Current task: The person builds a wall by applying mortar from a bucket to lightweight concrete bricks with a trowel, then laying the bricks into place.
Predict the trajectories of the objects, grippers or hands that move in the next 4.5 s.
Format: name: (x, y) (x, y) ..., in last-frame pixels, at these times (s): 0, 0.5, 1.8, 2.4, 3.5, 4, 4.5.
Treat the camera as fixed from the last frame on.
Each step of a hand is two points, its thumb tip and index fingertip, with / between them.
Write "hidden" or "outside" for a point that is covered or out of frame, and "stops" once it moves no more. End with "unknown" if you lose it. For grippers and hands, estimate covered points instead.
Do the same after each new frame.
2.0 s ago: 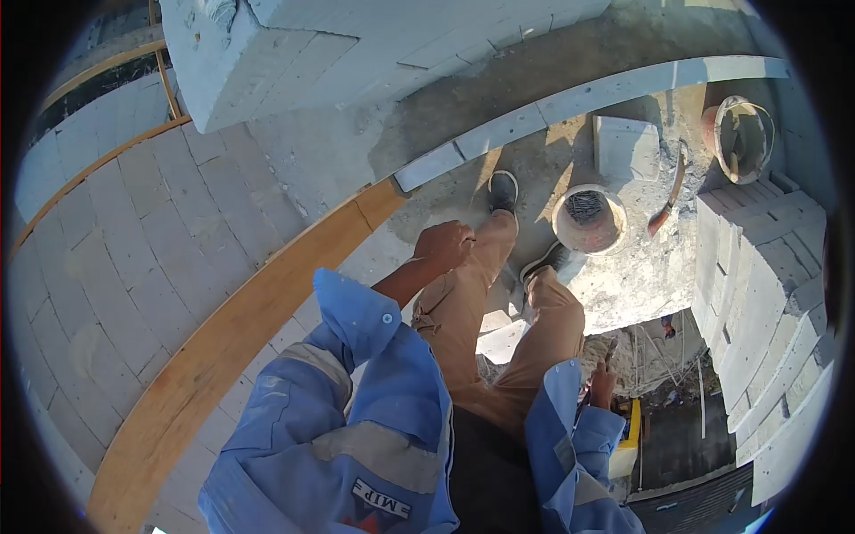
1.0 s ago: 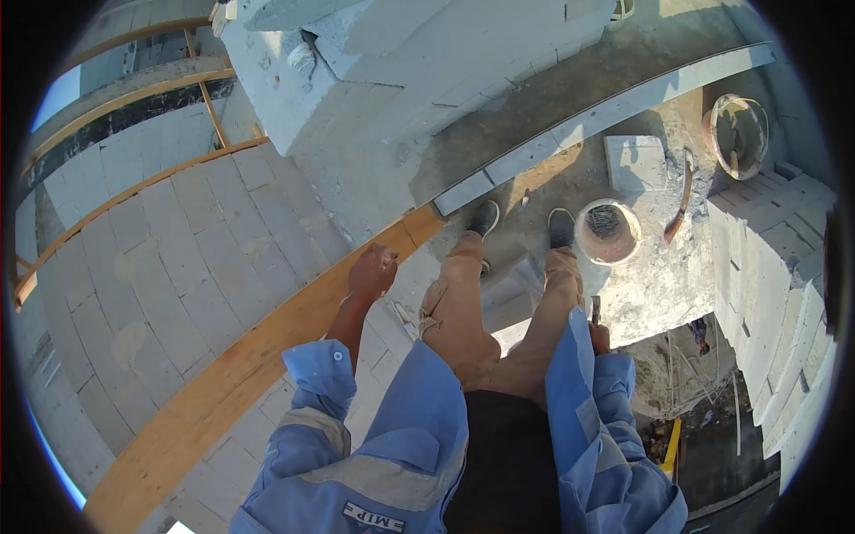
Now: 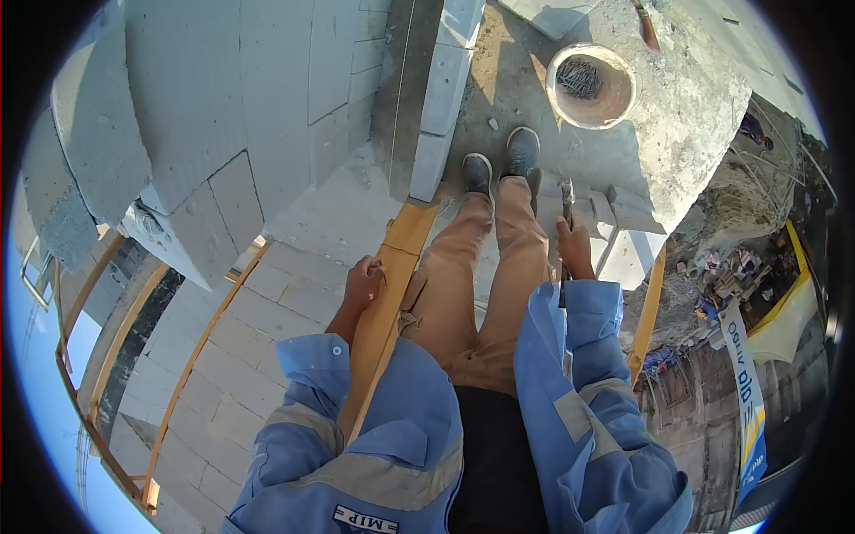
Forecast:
claw hammer: (568, 214) (552, 207) (481, 209) (446, 197) (437, 187) stops
steel nail: hidden (366, 270) (412, 190) stops
left hand: (382, 268)/(378, 266) (379, 267)/(376, 269) (419, 188)/(418, 185) stops
right hand: (559, 217)/(562, 227) (544, 211)/(548, 221) (474, 218)/(483, 223) (446, 207)/(453, 203) (438, 196)/(446, 201) stops

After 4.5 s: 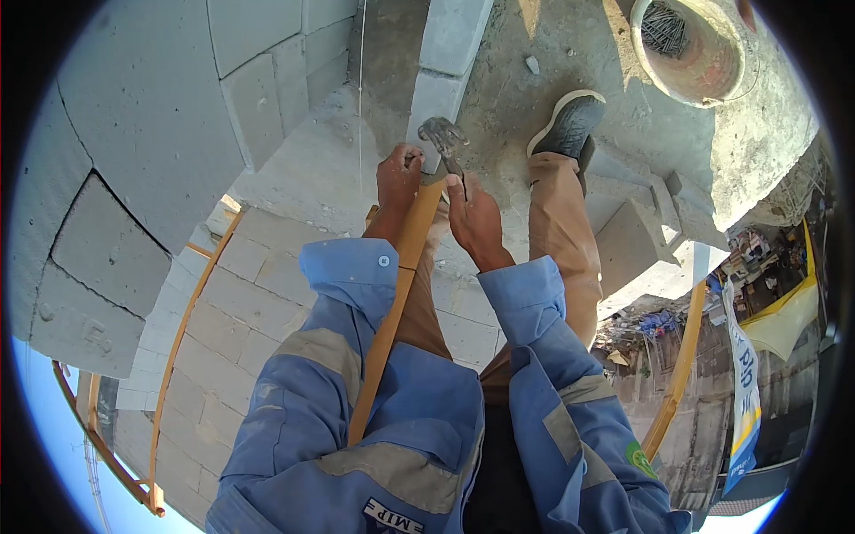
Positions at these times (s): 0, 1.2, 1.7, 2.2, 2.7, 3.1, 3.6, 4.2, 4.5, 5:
claw hammer: (452, 159) (464, 178) (494, 160) (498, 111) (462, 179) (443, 168) (443, 170) (446, 177) (467, 186) (481, 197)
left hand: (421, 157)/(416, 152) (434, 116)/(407, 96) (470, 91)/(417, 61) (469, 90)/(419, 64) (471, 103)/(405, 54) (461, 101)/(404, 52) (461, 102)/(406, 57) (462, 103)/(413, 63) stops
right hand: (451, 181)/(462, 186) (458, 198)/(464, 202) (500, 153)/(480, 165) (502, 92)/(482, 104) (468, 202)/(468, 213) (446, 190)/(455, 197) (450, 191)/(457, 187) (446, 198)/(457, 205) (450, 204)/(455, 200) (466, 204)/(462, 194)

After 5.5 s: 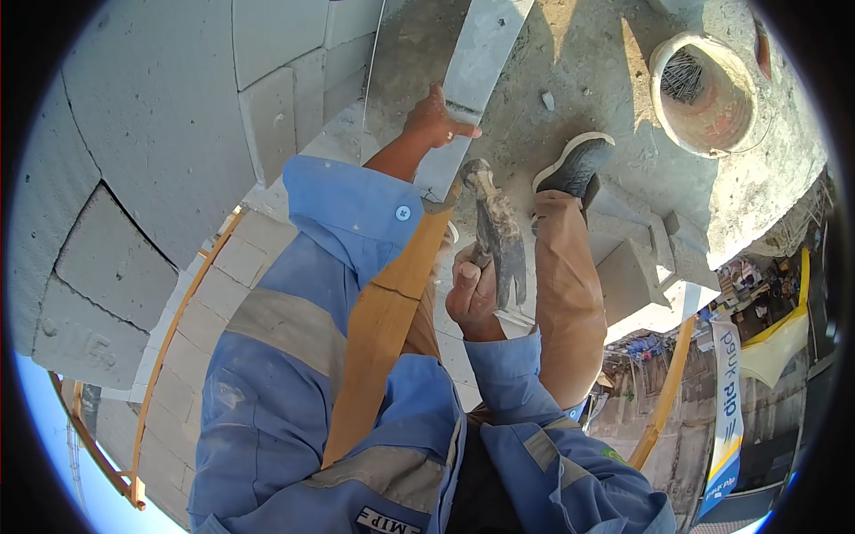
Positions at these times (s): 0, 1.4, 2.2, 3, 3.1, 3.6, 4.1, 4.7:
claw hammer: (489, 243) (476, 238) (448, 226) (475, 236) (456, 222) (528, 200) (513, 139) (474, 116)
left hand: (477, 136)/(437, 89) (477, 136)/(440, 90) (477, 133)/(437, 83) (478, 139)/(437, 93) (477, 140)/(436, 94) (486, 142)/(435, 106) (480, 137)/(432, 101) (493, 172)/(429, 158)
right hand: (467, 264)/(461, 245) (456, 251)/(466, 231) (444, 239)/(456, 244) (459, 252)/(465, 251) (447, 240)/(458, 245) (536, 188)/(517, 195) (517, 121)/(498, 133) (481, 139)/(493, 132)

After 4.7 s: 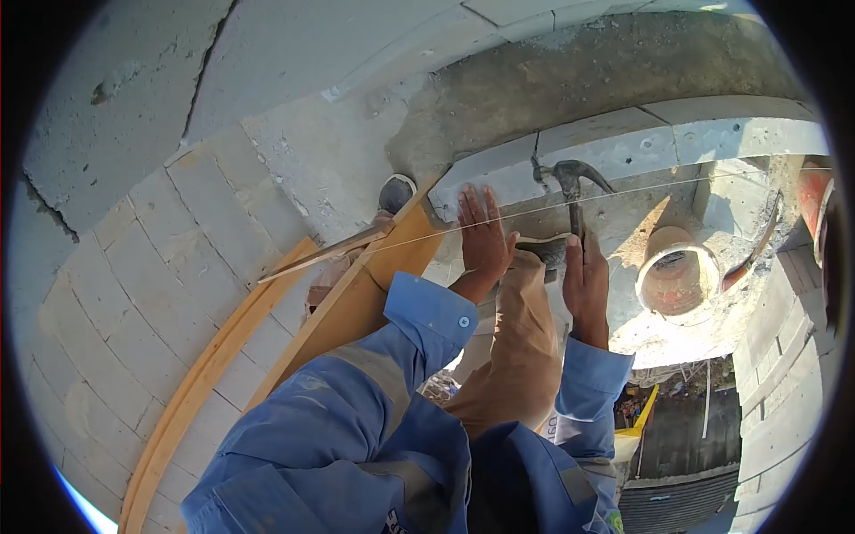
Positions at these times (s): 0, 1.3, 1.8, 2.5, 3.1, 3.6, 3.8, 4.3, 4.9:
claw hammer: (574, 214) (456, 146) (508, 173) (528, 238) (526, 234) (523, 224) (526, 241) (531, 232) (530, 250)
left hand: (515, 234)/(482, 190) (525, 243)/(503, 197) (502, 232)/(498, 193) (504, 206)/(501, 162) (493, 198)/(495, 160) (501, 198)/(491, 159) (506, 191)/(494, 158) (499, 199)/(492, 157) (489, 206)/(485, 154)
right hand: (573, 238)/(572, 231) (451, 154)/(453, 147) (504, 208)/(514, 203) (526, 257)/(535, 259) (522, 249)/(537, 245) (521, 241)/(533, 248) (524, 258)/(535, 264) (524, 249)/(527, 257) (551, 244)/(535, 238)

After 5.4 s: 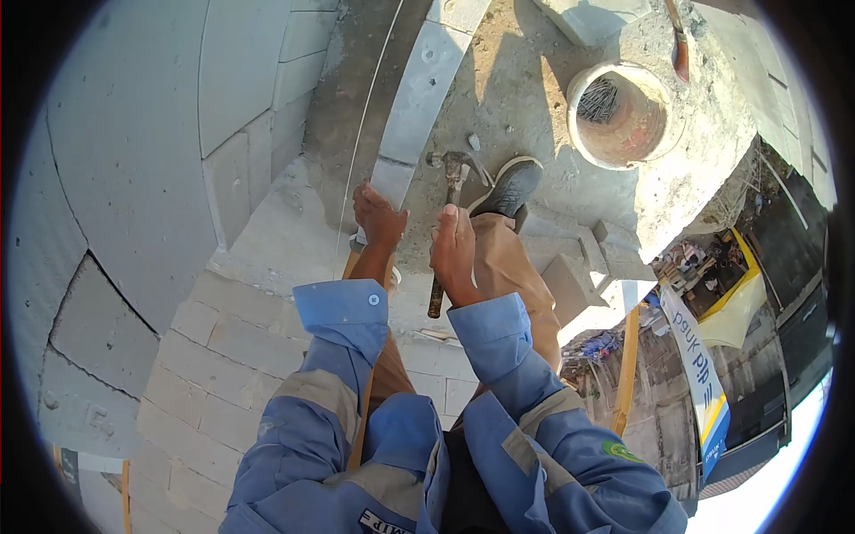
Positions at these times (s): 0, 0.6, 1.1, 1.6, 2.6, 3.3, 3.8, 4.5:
claw hammer: (449, 218) (392, 190) (337, 139) (380, 184) hidden hidden hidden hidden
right hand: (448, 210)/(442, 219) (409, 205)/(421, 195) (348, 156)/(353, 148) (397, 212)/(412, 194) unknown

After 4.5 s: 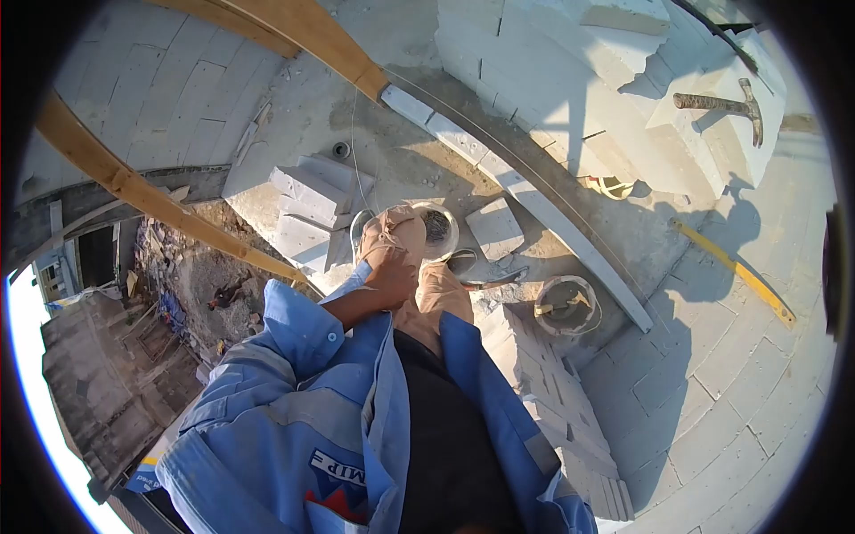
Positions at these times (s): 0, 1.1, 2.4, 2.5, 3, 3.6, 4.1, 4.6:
left hand: (405, 298)/(407, 285) (354, 306)/(348, 304) (393, 181)/(392, 183) (393, 176)/(387, 175) (391, 176)/(382, 176) (400, 180)/(380, 177) (402, 176)/(388, 172) (415, 149)/(394, 131)
right hand: (464, 340)/(468, 348) (422, 325)/(428, 334) (566, 294)/(564, 296) (570, 296)/(569, 300) (550, 307)/(551, 311) (556, 300)/(553, 303) (553, 296)/(550, 307) (554, 300)/(546, 302)

